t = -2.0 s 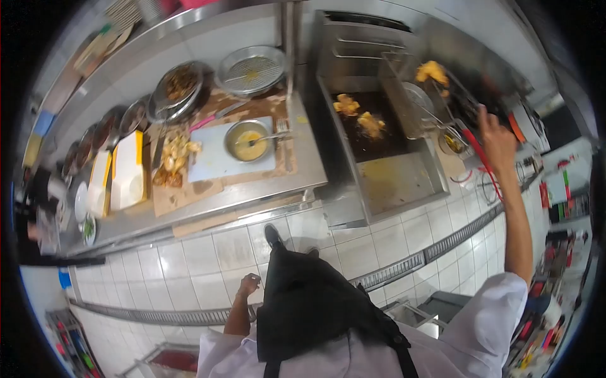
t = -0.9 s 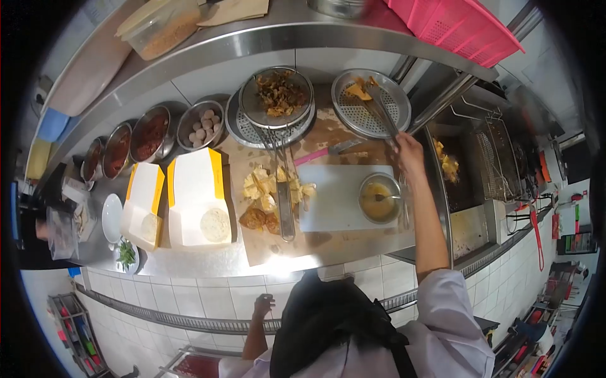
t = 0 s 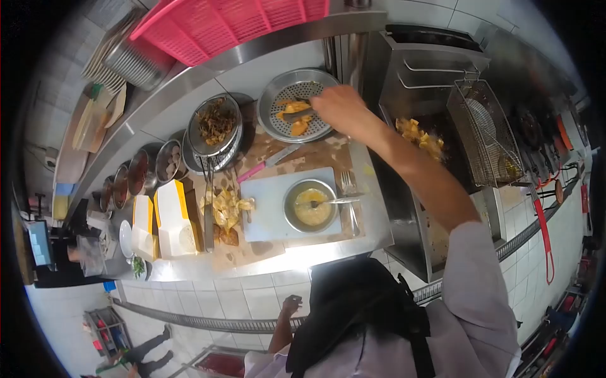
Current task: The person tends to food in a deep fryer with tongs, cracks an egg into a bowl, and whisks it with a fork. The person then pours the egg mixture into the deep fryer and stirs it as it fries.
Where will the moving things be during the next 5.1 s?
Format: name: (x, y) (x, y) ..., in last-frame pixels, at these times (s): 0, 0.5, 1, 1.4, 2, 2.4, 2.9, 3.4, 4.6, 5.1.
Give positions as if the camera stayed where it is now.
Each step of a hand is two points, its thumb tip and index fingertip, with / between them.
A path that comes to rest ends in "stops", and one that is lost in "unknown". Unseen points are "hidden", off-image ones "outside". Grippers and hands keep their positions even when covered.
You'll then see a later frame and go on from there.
metal tongs: (303, 113) (286, 87) (375, 162) (463, 204) (455, 178) (452, 168) (455, 173) (435, 164) (468, 244) (465, 253)
golden fried wonton: (408, 129) (408, 129) (408, 129) (408, 129) (408, 129) (408, 129) (408, 129) (408, 129) (450, 222) (444, 236)
left hand: (299, 297)/(300, 296) (309, 295)/(310, 295) (297, 294)/(297, 292) (304, 279)/(304, 277) (315, 303)/(313, 299) (317, 291)/(316, 288) (316, 292)/(314, 289) (316, 280)/(315, 280) (295, 279)/(296, 279) (299, 286)/(299, 285)
right hand: (321, 105)/(319, 100) (315, 92)/(313, 84) (403, 202)/(406, 193) (469, 234)/(471, 230) (462, 202)/(465, 199) (459, 186)/(462, 185) (463, 194)/(465, 194) (447, 178)/(446, 175) (485, 266)/(483, 261) (481, 274)/(483, 267)

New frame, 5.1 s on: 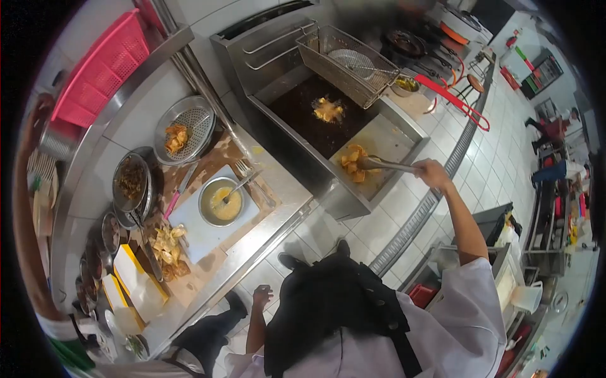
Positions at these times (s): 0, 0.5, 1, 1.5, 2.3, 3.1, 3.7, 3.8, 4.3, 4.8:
metal tongs: (388, 165) (426, 117) (438, 42) outside (194, 135) (176, 123) (179, 108) (188, 114) (189, 125) (215, 134)
golden fried wonton: (355, 163) (375, 94) (381, 16) outside (178, 124) (176, 118) stops
left hand: (268, 286)/(269, 286) (314, 301)/(312, 300) (314, 298)/(313, 297) (313, 304)/(313, 305) (263, 300)/(264, 299) (259, 303)/(261, 302) (261, 305)/(263, 305) (259, 306)/(261, 306) (259, 302)/(261, 299) (259, 288)/(261, 286)
right hand: (417, 173)/(415, 167) (452, 138)/(449, 122) (464, 72)/(462, 53) (482, 11)/(482, 4) (223, 141)/(216, 128) (190, 115)/(195, 108) (195, 106)/(202, 100) (202, 114)/(209, 112) (209, 136)/(211, 128) (245, 152)/(242, 142)

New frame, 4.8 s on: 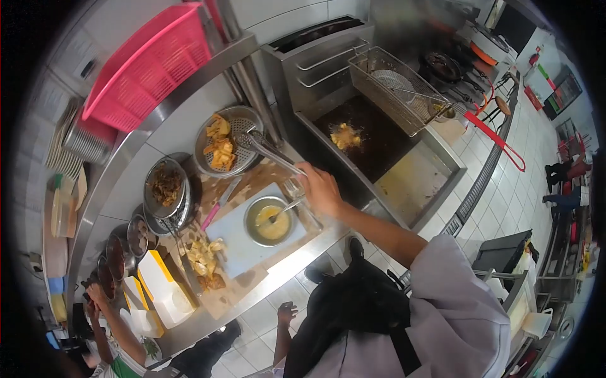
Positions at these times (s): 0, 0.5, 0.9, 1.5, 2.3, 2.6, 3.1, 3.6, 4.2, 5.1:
metal tongs: (273, 155) (390, 136) (369, 136) (378, 127) (381, 168) (404, 171) (446, 192) (429, 185) (397, 175) (402, 160)
left hand: (291, 303)/(292, 302) (328, 303)/(328, 303) (336, 307)/(333, 306) (337, 304)/(335, 302) (332, 308)/(329, 308) (326, 298)/(324, 298) (312, 285)/(313, 283) (302, 308)/(302, 308) (318, 297)/(317, 295) (329, 287)/(329, 286)
right hand: (304, 178)/(301, 167) (412, 162)/(411, 153) (384, 146)/(386, 143) (392, 143)/(394, 141) (397, 175)/(397, 176) (423, 179)/(420, 175) (465, 207)/(465, 199) (449, 204)/(450, 195) (418, 187)/(414, 183) (413, 170)/(410, 160)

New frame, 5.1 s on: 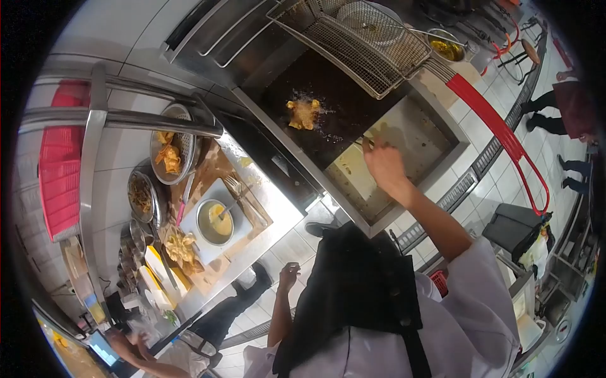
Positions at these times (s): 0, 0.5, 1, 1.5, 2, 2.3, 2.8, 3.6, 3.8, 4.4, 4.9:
metal tongs: (358, 140) (386, 147) (380, 139) (406, 202) (410, 185) (412, 187) (171, 192) (138, 223) (165, 212) (347, 135) (329, 123)
left hand: (297, 266)/(298, 264) (299, 273)/(301, 272) (280, 261)/(282, 259) (277, 273)/(277, 272) (275, 256)/(278, 255) (282, 268)/(284, 266) (278, 266)/(279, 264) (295, 290)/(295, 290) (284, 281)/(282, 278) (281, 260)/(284, 257) (307, 285)/(306, 280)
right hand: (374, 154)/(371, 139) (422, 181)/(412, 164) (395, 157)/(399, 147) (441, 213)/(444, 210) (448, 193)/(444, 185) (451, 212)/(450, 202) (192, 211)/(188, 195) (150, 224)/(153, 217) (189, 233)/(189, 221) (372, 156)/(379, 149) (352, 132)/(355, 125)

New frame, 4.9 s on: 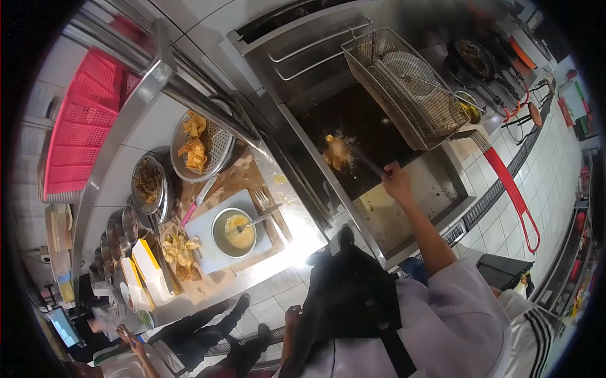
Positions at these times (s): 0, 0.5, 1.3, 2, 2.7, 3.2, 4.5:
metal tongs: (366, 161) (383, 162) (387, 174) (374, 171) (377, 171) (393, 160) (427, 141)
golden fried wonton: (338, 152) (338, 152) (349, 152) (357, 152) (352, 152) (369, 161) (369, 161)
left hand: (301, 310)/(301, 305) (293, 289)/(294, 289) (296, 294)/(296, 293) (298, 294)/(297, 291) (295, 292)/(296, 290) (297, 292)/(298, 292) (268, 303)/(274, 304)
right hand: (386, 173)/(389, 168) (403, 176)/(407, 167) (408, 188)/(409, 188) (389, 186)/(390, 184) (400, 189)/(399, 184) (409, 183)/(410, 174) (412, 170)/(415, 152)

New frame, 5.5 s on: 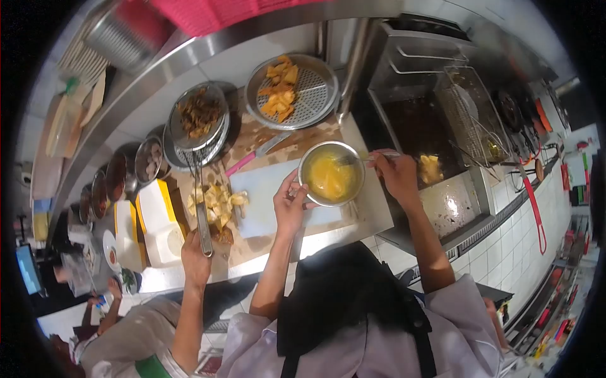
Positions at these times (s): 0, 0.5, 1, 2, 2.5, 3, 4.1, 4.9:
small steel bowl of beaten egg: (331, 174) (380, 155) (391, 156) (396, 150) (413, 144) (417, 139) (414, 143) (395, 143)
metal whisking fork: (364, 158) (403, 145) (412, 155) (419, 146) (432, 138) (438, 135) (439, 135) (413, 139)
left hand: (307, 186)/(301, 171) (365, 163)/(358, 149) (378, 162)/(371, 149) (384, 154)/(377, 141) (403, 147)/(396, 135) (408, 144)/(401, 131) (404, 148)/(397, 136) (381, 153)/(370, 137)
right hand: (377, 156)/(373, 157) (424, 142)/(415, 146) (427, 148)/(421, 154) (436, 138)/(428, 141) (452, 133)/(442, 137) (455, 129)/(448, 135) (458, 133)/(449, 135) (492, 170)/(493, 167)

